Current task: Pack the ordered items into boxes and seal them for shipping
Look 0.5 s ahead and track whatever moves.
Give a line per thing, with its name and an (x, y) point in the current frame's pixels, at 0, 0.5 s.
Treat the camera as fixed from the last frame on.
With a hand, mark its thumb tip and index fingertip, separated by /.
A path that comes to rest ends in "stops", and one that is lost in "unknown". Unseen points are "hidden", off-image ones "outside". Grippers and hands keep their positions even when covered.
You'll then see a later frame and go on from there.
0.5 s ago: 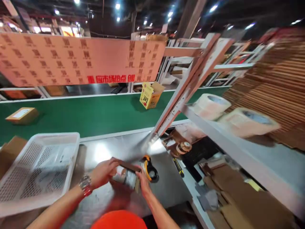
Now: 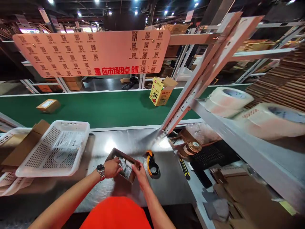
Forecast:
left hand: (122, 169)/(118, 173) (112, 173)/(109, 163)
right hand: (132, 164)/(134, 160) (122, 161)/(125, 158)

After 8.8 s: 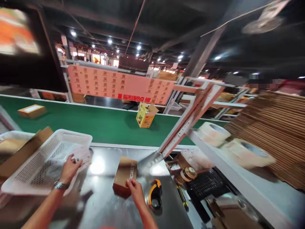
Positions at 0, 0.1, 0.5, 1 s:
white shipping label: (81, 156) (102, 170) (119, 189) (116, 186)
left hand: (84, 161)/(80, 157) (100, 171)/(97, 164) (125, 195)/(121, 201) (121, 192)/(119, 197)

